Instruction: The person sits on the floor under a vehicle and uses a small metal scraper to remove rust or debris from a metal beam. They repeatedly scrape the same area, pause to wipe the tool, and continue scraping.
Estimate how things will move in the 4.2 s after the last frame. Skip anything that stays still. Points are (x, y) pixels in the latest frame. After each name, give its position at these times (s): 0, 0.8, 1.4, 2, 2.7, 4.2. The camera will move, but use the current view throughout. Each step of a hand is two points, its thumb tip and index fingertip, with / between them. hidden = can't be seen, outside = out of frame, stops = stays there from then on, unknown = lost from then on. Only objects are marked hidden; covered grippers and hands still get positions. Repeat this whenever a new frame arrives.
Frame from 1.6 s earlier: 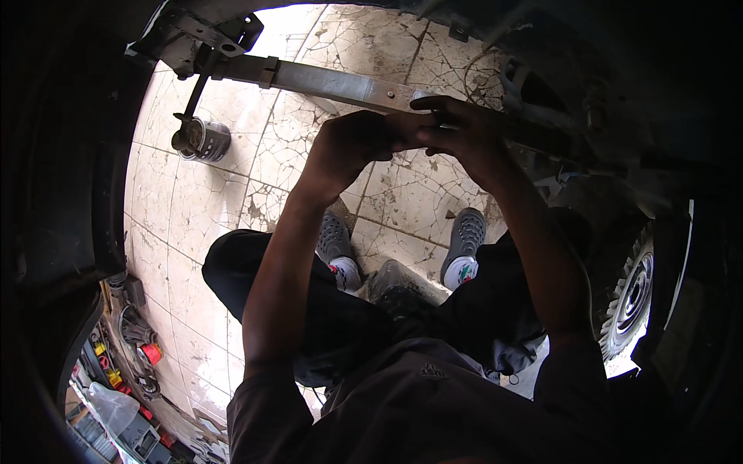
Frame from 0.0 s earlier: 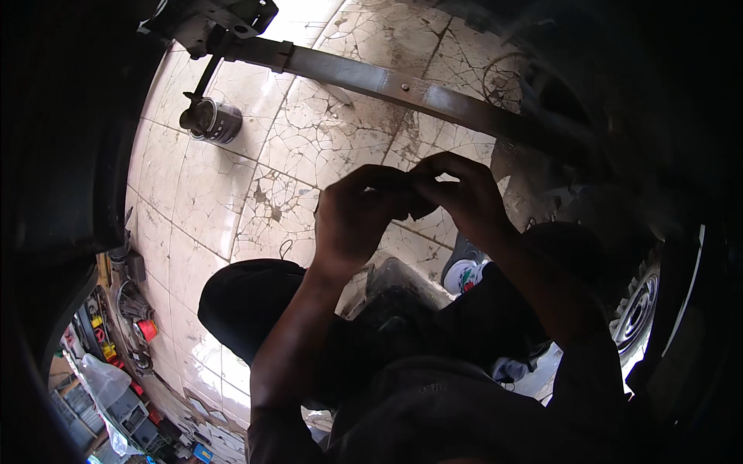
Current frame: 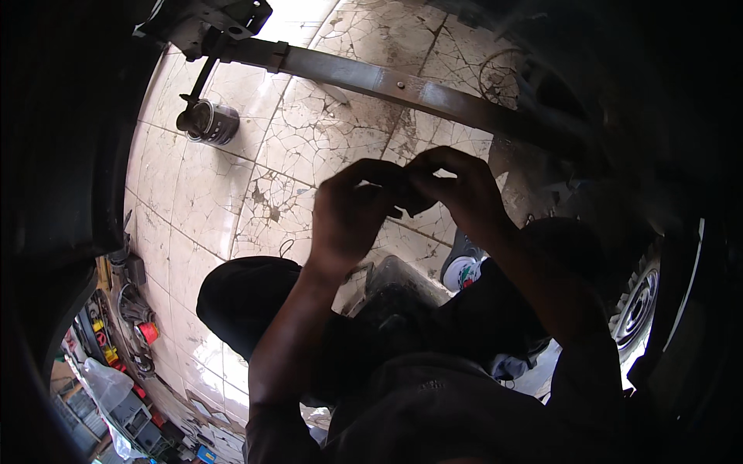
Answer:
small folded piece of brown sandpaper: (416, 195) (420, 167) (429, 160) (411, 170) (398, 170) (395, 155)
left hand: (396, 186)/(399, 172) (398, 156)/(407, 138) (421, 152)/(424, 138) (401, 151)/(408, 153) (387, 162)/(386, 151) (384, 161)/(383, 149)
right hand: (410, 175)/(405, 169) (422, 151)/(416, 144) (433, 151)/(429, 134) (418, 162)/(415, 152) (400, 166)/(397, 154) (397, 160)/(394, 142)

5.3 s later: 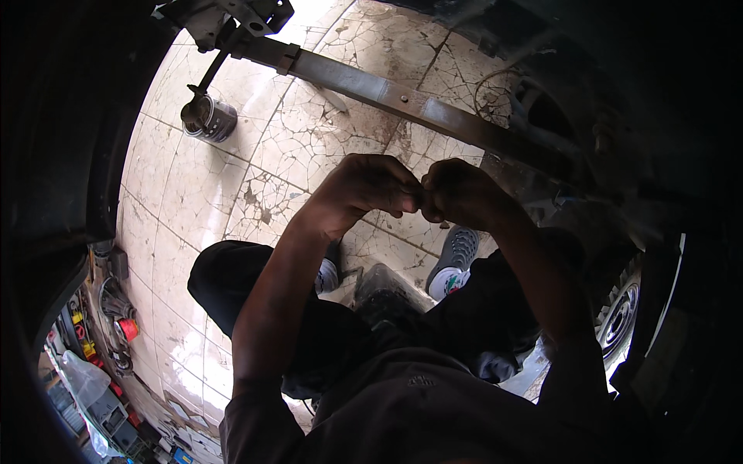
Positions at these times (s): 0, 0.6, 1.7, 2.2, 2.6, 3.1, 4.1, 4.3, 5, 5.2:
small folded piece of brown sandpaper: (420, 195) (430, 191) (443, 169) (437, 151) (399, 143) (415, 125) (458, 170) (466, 168) (513, 115) (496, 125)
left hand: (410, 203)/(413, 191) (421, 212)/(426, 197) (435, 182)/(439, 173) (427, 157)/(428, 148) (389, 150)/(393, 142) (403, 119)/(404, 122) (451, 172)/(455, 171) (460, 170)/(470, 166) (448, 136)/(454, 117) (401, 103)/(393, 100)
right hand: (433, 199)/(424, 193) (434, 203)/(434, 189) (443, 192)/(441, 166) (425, 159)/(433, 127) (393, 152)/(401, 114) (426, 136)/(422, 128) (452, 175)/(454, 156) (469, 174)/(466, 158) (505, 116)/(506, 106) (486, 128)/(492, 116)

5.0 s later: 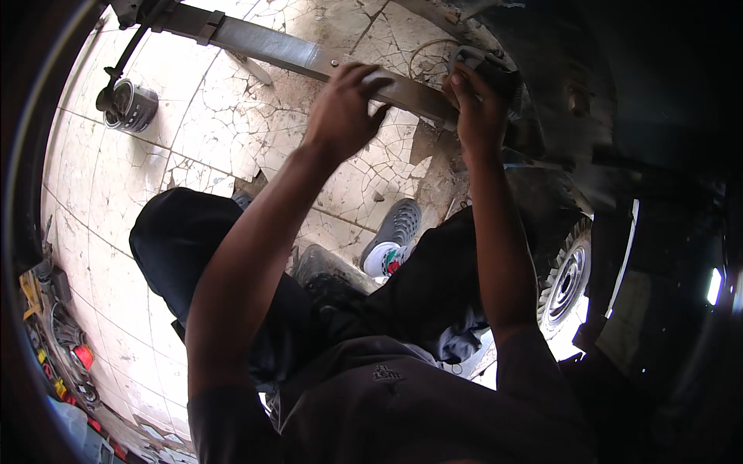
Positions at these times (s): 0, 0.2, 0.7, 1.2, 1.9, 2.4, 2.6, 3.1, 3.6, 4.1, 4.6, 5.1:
small folded piece of brown sandpaper: (454, 79) (433, 91) (418, 104) (420, 105) (381, 90) (394, 96) (386, 95) (380, 88) (374, 84) (376, 83) (380, 83) (384, 76)
spare piece of brown sandpaper: hidden (322, 69) (308, 35) (317, 31) stops
left hand: (382, 101)/(388, 80) (330, 70)/(321, 68) (312, 29)/(298, 38) (306, 26)/(306, 18) (309, 26)/(310, 14) (307, 27)/(309, 17) (306, 28)/(307, 18) (309, 29)/(311, 19) (309, 28)/(311, 19) (309, 28)/(311, 21) stops
right hand: (446, 80)/(446, 70) (422, 95)/(429, 82) (414, 103)/(410, 93) (414, 102)/(409, 92) (384, 95)/(377, 85) (391, 97)/(383, 86) (385, 97)/(377, 87) (380, 91)/(375, 81) (373, 88)/(368, 79) (377, 89)/(373, 79) (379, 87)/(375, 78) (378, 79)/(379, 70)

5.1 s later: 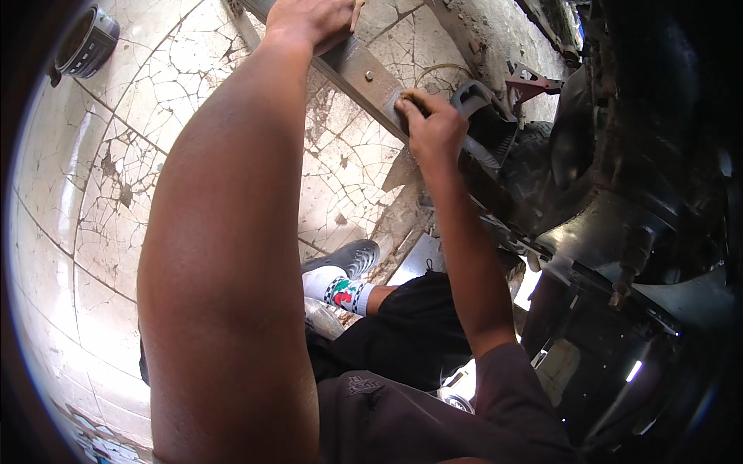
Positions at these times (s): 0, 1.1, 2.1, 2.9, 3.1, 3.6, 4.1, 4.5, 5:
small folded piece of brown sandpaper: (410, 104) (411, 100) (427, 97) (425, 119) (427, 115) (425, 126) (428, 137) (431, 127) (418, 143)
right hand: (401, 105)/(407, 95) (400, 101)/(406, 95) (408, 100)/(417, 95) (413, 115)/(421, 112) (415, 109)/(423, 108) (413, 121)/(422, 117) (417, 128)/(424, 123) (420, 125)/(427, 119) (414, 135)/(421, 129)

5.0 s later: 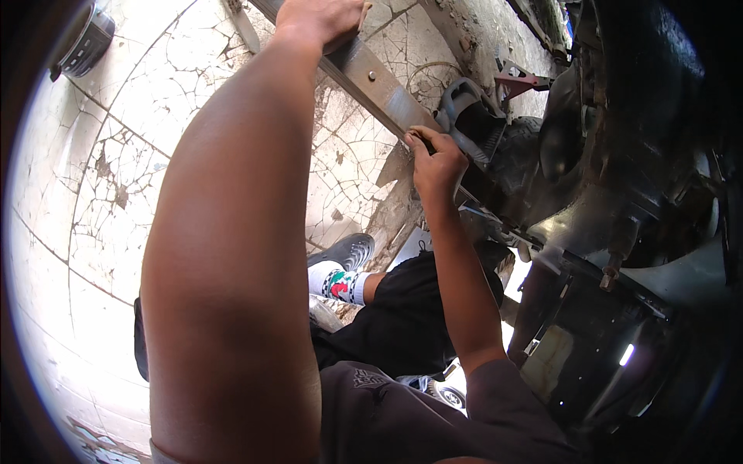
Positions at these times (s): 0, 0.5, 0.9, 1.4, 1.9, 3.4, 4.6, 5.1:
small folded piece of brown sandpaper: (419, 139) (430, 119) (423, 120) (420, 116) (420, 120) (405, 106) (397, 104) (383, 213)
right hand: (415, 132)/(421, 127) (419, 120)/(426, 112) (412, 120)/(419, 113) (410, 111)/(417, 102) (406, 118)/(412, 109) (394, 107)/(400, 98) (386, 101)/(393, 94) (370, 208)/(375, 195)

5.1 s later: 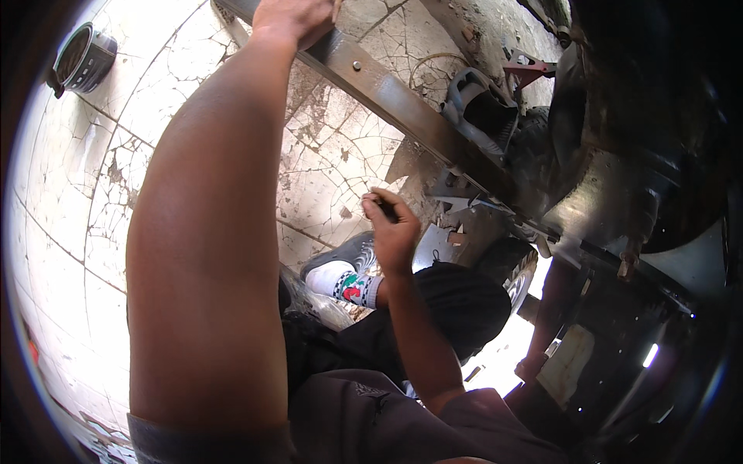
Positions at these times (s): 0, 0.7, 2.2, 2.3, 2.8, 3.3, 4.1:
small folded piece of brown sandpaper: (383, 208) (417, 218) (407, 204) (408, 205) (408, 215) (408, 196) (412, 160)
left hand: (330, 0)/outside (326, 143)/(329, 107) (393, 220)/(401, 213) (392, 217)/(396, 213) (391, 232)/(386, 222) (396, 202)/(400, 199) (402, 181)/(434, 157)
right hand: (369, 203)/(374, 189) (430, 213)/(413, 195) (407, 218)/(407, 200) (408, 218)/(408, 203) (416, 223)/(410, 217) (414, 203)/(400, 193) (410, 161)/(394, 146)

